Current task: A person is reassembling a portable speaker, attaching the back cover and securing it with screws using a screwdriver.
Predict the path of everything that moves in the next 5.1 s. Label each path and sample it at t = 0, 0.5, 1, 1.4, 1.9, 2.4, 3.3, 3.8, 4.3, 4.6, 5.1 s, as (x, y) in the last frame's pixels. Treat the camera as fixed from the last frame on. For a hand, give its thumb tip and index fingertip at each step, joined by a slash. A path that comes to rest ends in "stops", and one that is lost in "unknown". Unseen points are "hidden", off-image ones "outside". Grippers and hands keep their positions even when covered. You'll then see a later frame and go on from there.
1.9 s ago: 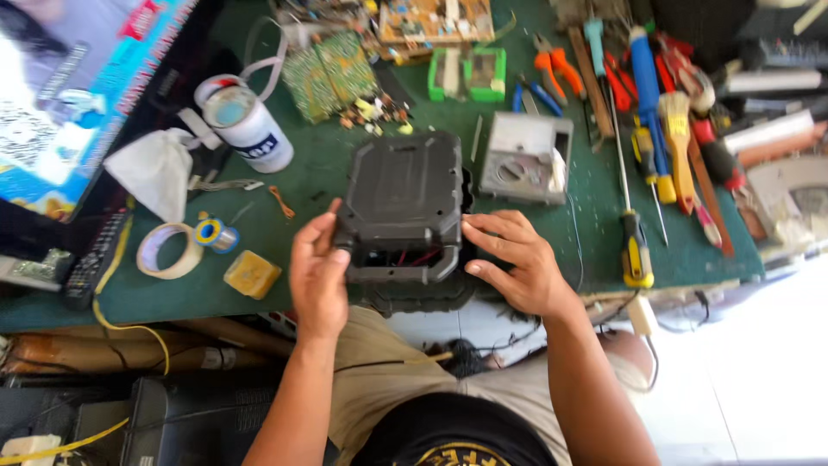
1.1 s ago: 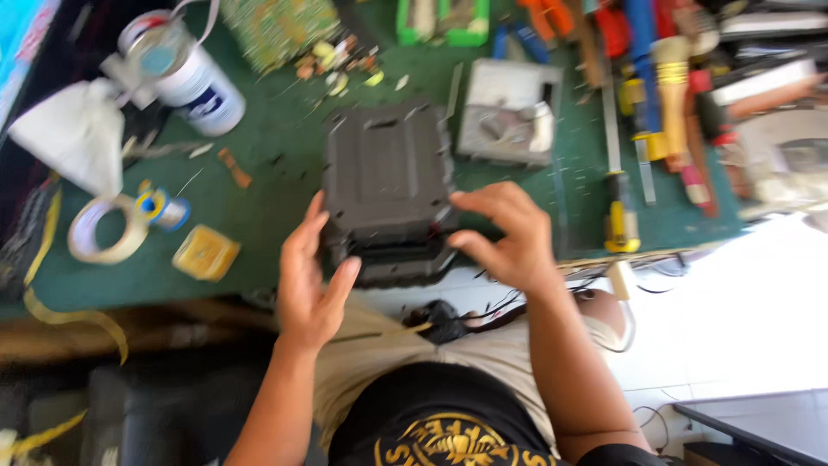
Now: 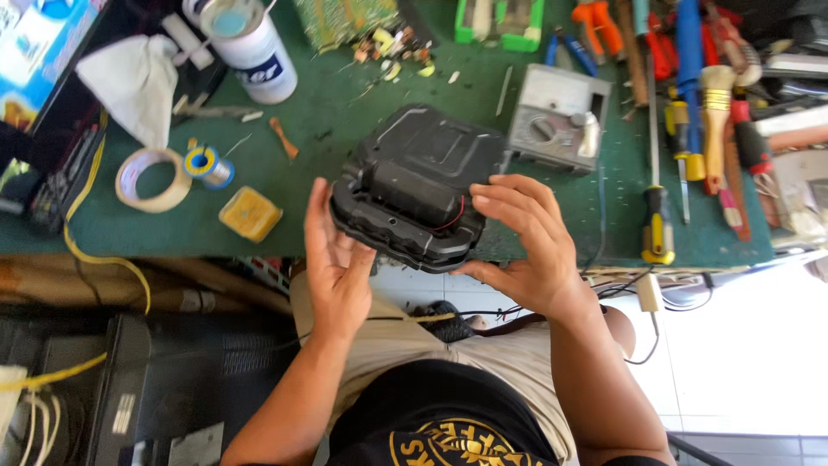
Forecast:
black plastic speaker back cover: (422, 173) (423, 165) (438, 156) (442, 161) (443, 146) (432, 149) (417, 153) (424, 151) (423, 148) (416, 157) (435, 157)
speaker front housing with driver and wires: (406, 246) (415, 249) (437, 242) stops
left hand: (366, 237)/(318, 186) (378, 264)/(345, 216) (413, 252)/(407, 228) (399, 234)/(404, 220) (399, 201)/(410, 190) (396, 207)/(404, 196) (396, 202)/(405, 193) (401, 204)/(407, 195) (403, 192)/(408, 187) (405, 186)/(405, 180) (431, 214)/(401, 206)
right hand: (446, 271)/(476, 197) (451, 253)/(450, 218) (485, 235)/(498, 197) (484, 245)/(500, 200) (498, 229)/(498, 211) (478, 198)/(483, 183) (496, 200)/(512, 203) (477, 204)/(459, 192) (470, 204)/(475, 182) (469, 205)/(457, 192) (479, 206)/(468, 204)

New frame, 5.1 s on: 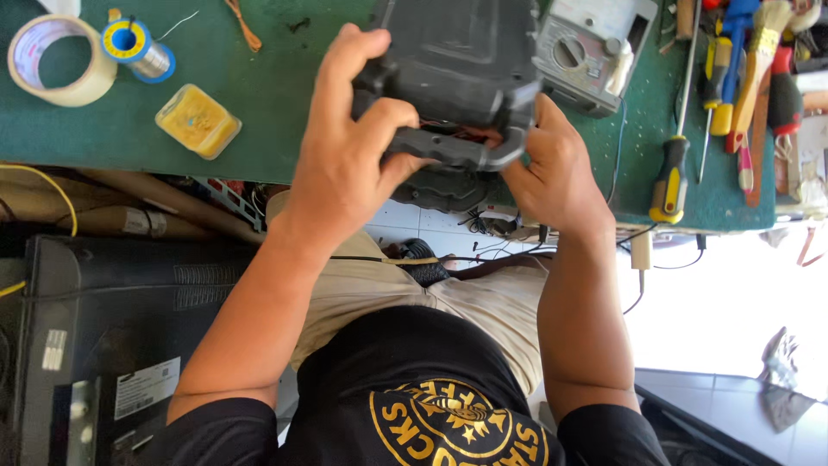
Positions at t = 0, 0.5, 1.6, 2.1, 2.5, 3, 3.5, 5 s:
left hand: (439, 140)/(403, 125) (402, 94)/(377, 114) (385, 108)/(362, 127) (383, 96)/(358, 113) (385, 94)/(355, 112) (395, 96)/(361, 110) (411, 97)/(373, 101) (404, 111)/(366, 123)
right hand: (494, 136)/(479, 133) (505, 140)/(470, 123) (489, 127)/(497, 125) (476, 133)/(478, 122) (487, 138)/(483, 124) (489, 141)/(491, 130) (459, 136)/(451, 117) (500, 137)/(490, 123)

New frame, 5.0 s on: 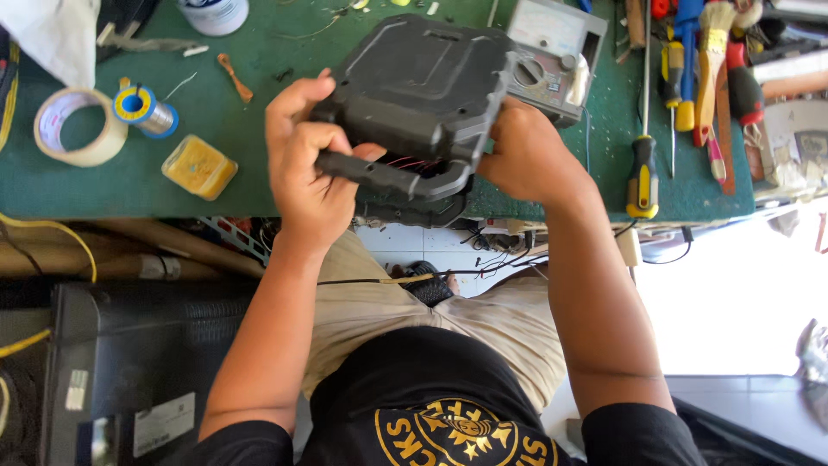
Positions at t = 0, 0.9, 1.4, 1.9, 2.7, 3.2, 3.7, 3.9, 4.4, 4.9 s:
black plastic speaker back cover: (417, 98) (424, 127) (434, 127) (414, 125) (417, 112) (425, 104) (430, 105) (432, 103) (422, 101) (414, 102)
left hand: (374, 140)/(344, 154) (378, 181)/(353, 197) (404, 253)/(373, 206) (398, 246)/(364, 208) (392, 235)/(360, 195) (395, 226)/(367, 199) (398, 228)/(369, 199) (398, 227)/(370, 195) (387, 222)/(362, 191) (366, 219)/(353, 188)
right hand: (475, 155)/(464, 143) (486, 178)/(476, 181) (481, 184)/(467, 180) (483, 178)/(472, 182) (484, 185)/(472, 172) (491, 182)/(465, 163) (498, 180)/(470, 168) (473, 169)/(460, 166) (445, 160)/(445, 150) (459, 165)/(446, 159)

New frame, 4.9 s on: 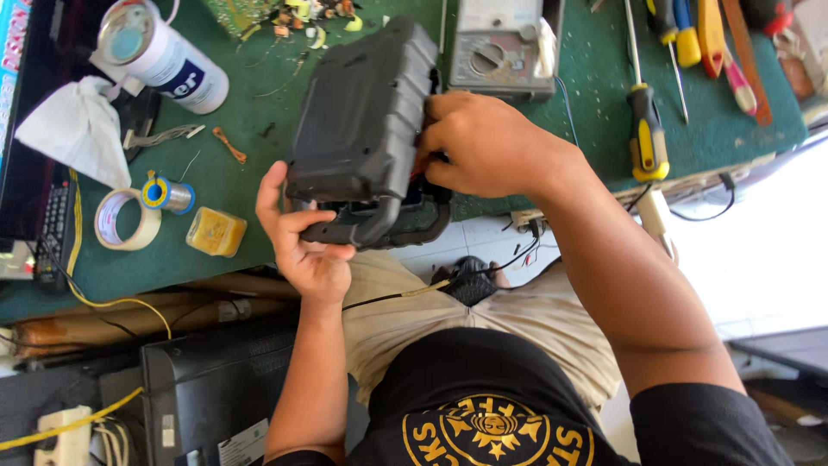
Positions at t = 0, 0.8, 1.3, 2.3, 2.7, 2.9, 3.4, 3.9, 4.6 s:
black plastic speaker back cover: (362, 127) (333, 146) (334, 148) (336, 147) (334, 149) (334, 149) (341, 145) (341, 141) (336, 119)
left hand: (340, 249)/(332, 219) (334, 257)/(311, 215) (332, 254)/(312, 217) (335, 256)/(313, 216) (334, 257)/(312, 217) (334, 254)/(313, 217) (338, 255)/(316, 217) (336, 254)/(319, 218) (295, 195)/(299, 165)
right hand: (434, 169)/(423, 166) (416, 178)/(465, 170) (413, 187)/(437, 174) (413, 169)/(457, 177) (396, 175)/(431, 180) (421, 174)/(447, 168) (432, 177)/(444, 161) (424, 182)/(450, 165) (405, 168)/(426, 164)

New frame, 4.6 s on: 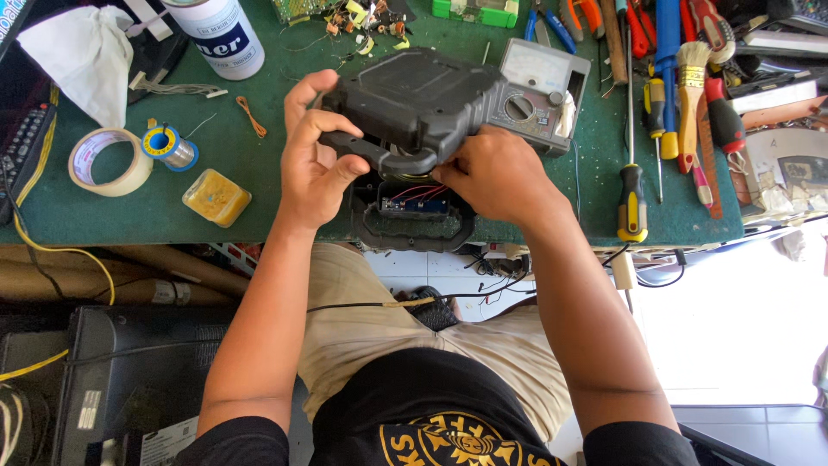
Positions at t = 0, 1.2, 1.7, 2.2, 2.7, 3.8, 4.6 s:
black plastic speaker back cover: (414, 104) (405, 98) (410, 87) (440, 120) (463, 89) (474, 86) (408, 100)
left hand: (357, 162)/(358, 137) (358, 158)/(349, 133) (323, 149)/(325, 118) (310, 129)/(335, 106) (429, 200)/(418, 162) (428, 269)/(406, 193) (420, 202)/(418, 194)
right hand: (438, 171)/(453, 173) (519, 166)/(524, 188) (500, 183)/(537, 193) (515, 160)/(543, 104) (510, 151)/(563, 111) (497, 172)/(548, 152) (449, 152)/(491, 125)

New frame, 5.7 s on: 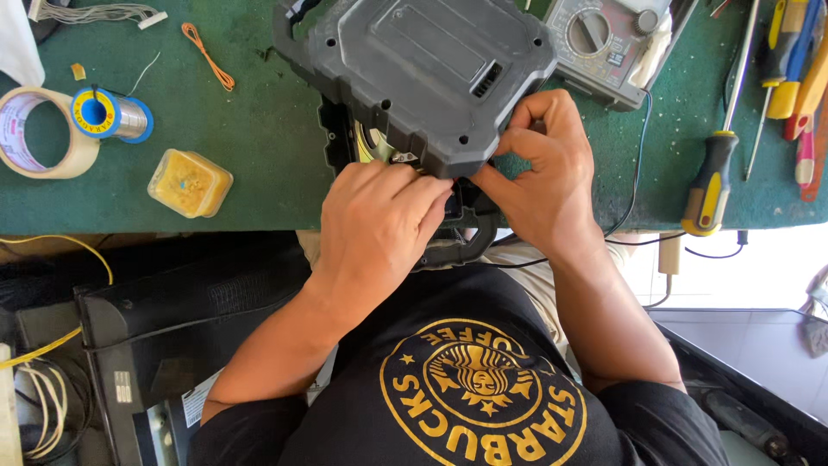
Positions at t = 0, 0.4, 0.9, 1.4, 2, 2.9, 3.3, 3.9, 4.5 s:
black plastic speaker back cover: (420, 71) (410, 67) (403, 62) (410, 55) (431, 45) stops
roll of masking tape: (47, 133) (47, 133) (47, 133) (47, 133) (47, 133) (47, 133) outside (374, 114) (446, 122)
left hand: (441, 183)/(435, 198) (438, 189)/(447, 191) (437, 182)/(445, 191) (445, 192)/(442, 198) (456, 189)/(452, 184) (160, 184)/(178, 178) (30, 161)/outside (415, 203)/(392, 179) (484, 213)/(473, 188)
right hand: (476, 157)/(490, 155) (452, 163)/(493, 161) (453, 162)/(506, 164) (452, 172)/(484, 138) (476, 158)/(509, 141) (551, 139)/(552, 139) (573, 135)/(571, 145) (443, 207)/(491, 137) (675, 171)/(679, 178)

